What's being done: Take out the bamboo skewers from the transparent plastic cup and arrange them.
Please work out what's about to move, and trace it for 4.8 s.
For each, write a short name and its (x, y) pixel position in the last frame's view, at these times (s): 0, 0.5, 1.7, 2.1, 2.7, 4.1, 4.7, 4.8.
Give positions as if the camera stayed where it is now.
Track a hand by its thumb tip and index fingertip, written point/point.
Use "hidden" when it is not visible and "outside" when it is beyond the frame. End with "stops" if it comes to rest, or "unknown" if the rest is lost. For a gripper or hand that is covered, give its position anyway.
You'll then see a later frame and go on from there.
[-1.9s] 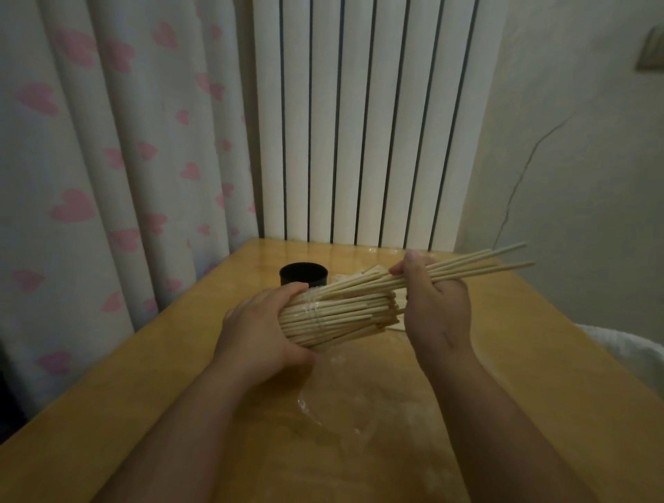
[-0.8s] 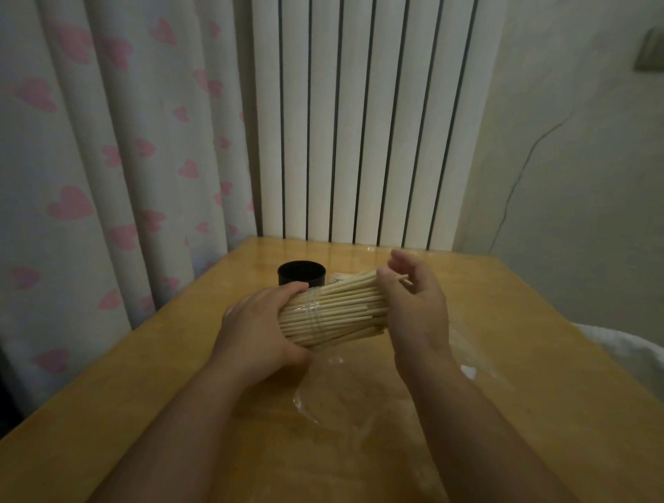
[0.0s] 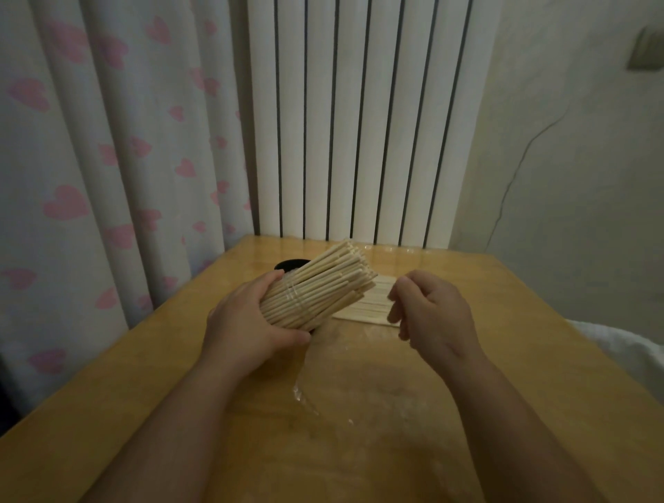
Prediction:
transparent plastic cup of bamboo skewers: (290, 301) (287, 297) (289, 296) (287, 296) (286, 295) (297, 314) (301, 316) (303, 317)
small bunch of bamboo skewers: hidden hidden hidden (368, 330) (373, 342) (412, 279) stops
left hand: (314, 335)/(282, 263) (312, 329)/(278, 263) (312, 327)/(274, 260) (311, 326)/(275, 260) (313, 328)/(277, 262) (316, 352)/(299, 275) stops
right hand: (401, 280)/(387, 298) (375, 355)/(363, 326) unknown

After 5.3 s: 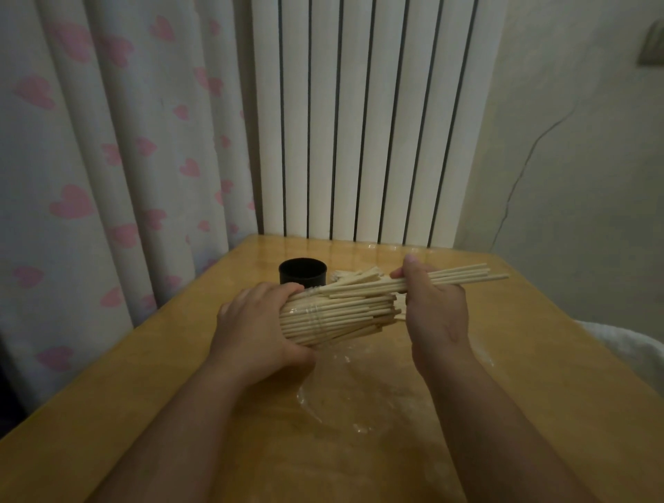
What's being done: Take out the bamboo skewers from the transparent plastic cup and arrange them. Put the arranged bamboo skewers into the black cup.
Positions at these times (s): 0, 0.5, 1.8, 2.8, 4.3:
transparent plastic cup of bamboo skewers: (307, 317) (309, 317) (309, 314) (322, 234) (523, 279)
small bunch of bamboo skewers: (411, 281) (386, 287) hidden hidden hidden
left hand: (322, 351)/(305, 279) (326, 349)/(307, 277) (327, 346)/(307, 274) (333, 235)/(288, 204) (460, 245)/(428, 228)
right hand: (412, 256)/(389, 279) (375, 268)/(368, 278) (398, 262)/(388, 245) (294, 274)/(334, 236) (512, 303)/(562, 281)

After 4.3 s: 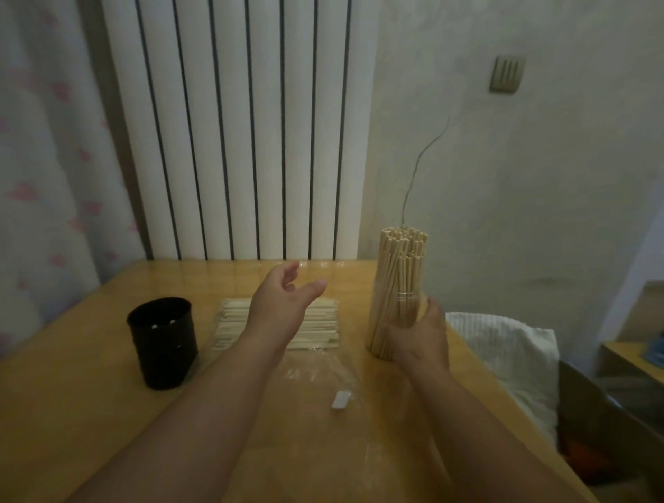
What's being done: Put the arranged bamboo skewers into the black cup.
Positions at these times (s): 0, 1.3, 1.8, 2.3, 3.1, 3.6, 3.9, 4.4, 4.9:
black cup: (164, 342) (162, 341) (144, 357) (152, 346) (144, 360) (153, 355) stops
left hand: (322, 275)/(297, 256) (192, 349)/(137, 327) (156, 388)/(125, 332) (165, 372)/(127, 324) (161, 393)/(126, 334) (166, 391)/(137, 327) (168, 391)/(138, 328) (171, 393)/(141, 330) (171, 393)/(141, 333)
right hand: (384, 323)/(427, 295) (259, 408)/(269, 367) unknown

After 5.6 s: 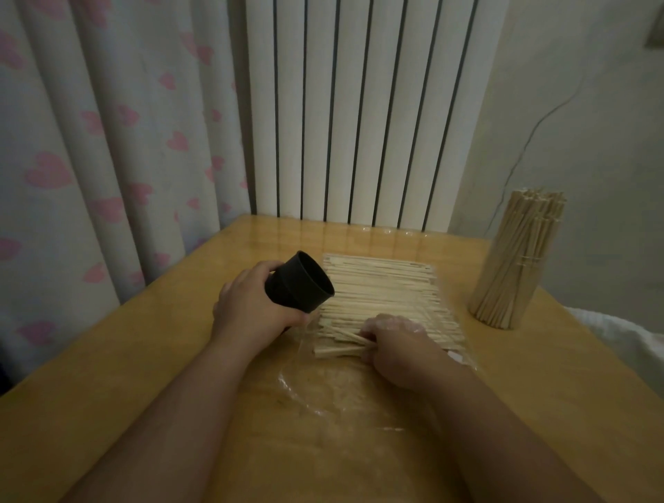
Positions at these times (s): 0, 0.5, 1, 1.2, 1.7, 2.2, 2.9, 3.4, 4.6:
small bunch of bamboo skewers: (379, 343) (381, 347) (397, 339) (391, 312) (395, 280) (356, 296) (344, 281) stops
left hand: (308, 314)/(283, 261) (305, 313)/(280, 262) (302, 309)/(274, 259) (298, 313)/(276, 261) (303, 329)/(293, 263) (301, 326)/(297, 262) (302, 319)/(284, 260) stops
right hand: (362, 347)/(355, 330) (368, 344)/(359, 336) (332, 339)/(358, 338) (337, 305)/(361, 312) (391, 251)/(379, 271) (363, 276)/(372, 273) (383, 294)/(376, 305) (365, 347)/(364, 359) (360, 346)/(358, 339)

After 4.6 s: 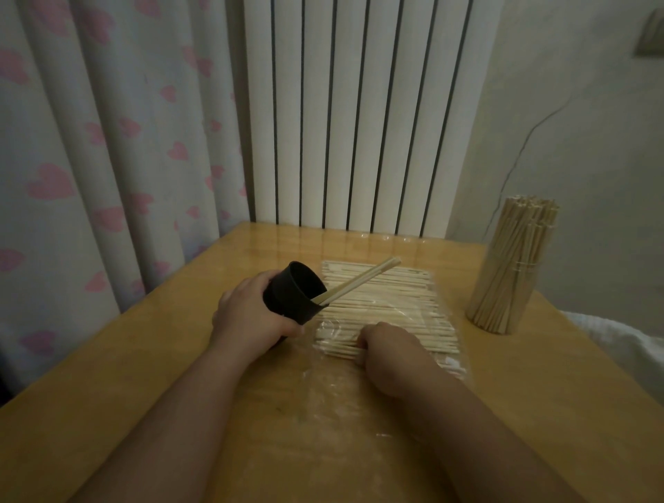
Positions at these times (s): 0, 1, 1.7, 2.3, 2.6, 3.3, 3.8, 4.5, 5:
small bunch of bamboo skewers: (382, 354) (406, 335) (425, 286) (391, 289) (363, 294) (350, 291) (350, 294) (352, 293) (346, 289)
right hand: (358, 353)/(357, 346) (351, 337)/(371, 336) (415, 262)/(406, 259) (394, 268)/(391, 279) (381, 272)/(393, 274) (406, 273)/(401, 262) (400, 277)/(400, 265) (420, 263)/(408, 258) (398, 293)/(402, 277)

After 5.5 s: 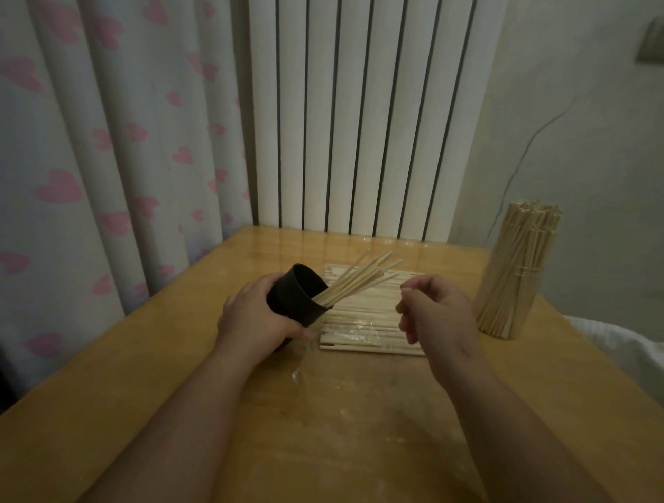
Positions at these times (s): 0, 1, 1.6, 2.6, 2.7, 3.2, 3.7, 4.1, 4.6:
small bunch of bamboo skewers: hidden hidden (383, 351) (388, 347) (389, 346) (394, 310) (393, 303) (435, 285) (395, 290)
right hand: (408, 293)/(401, 292) (372, 347)/(352, 334) (362, 350)/(355, 342) (367, 340)/(357, 333) (356, 331)/(352, 331) (354, 289)/(372, 311) (373, 274)/(377, 275) (429, 263)/(416, 255) (404, 269)/(391, 278)

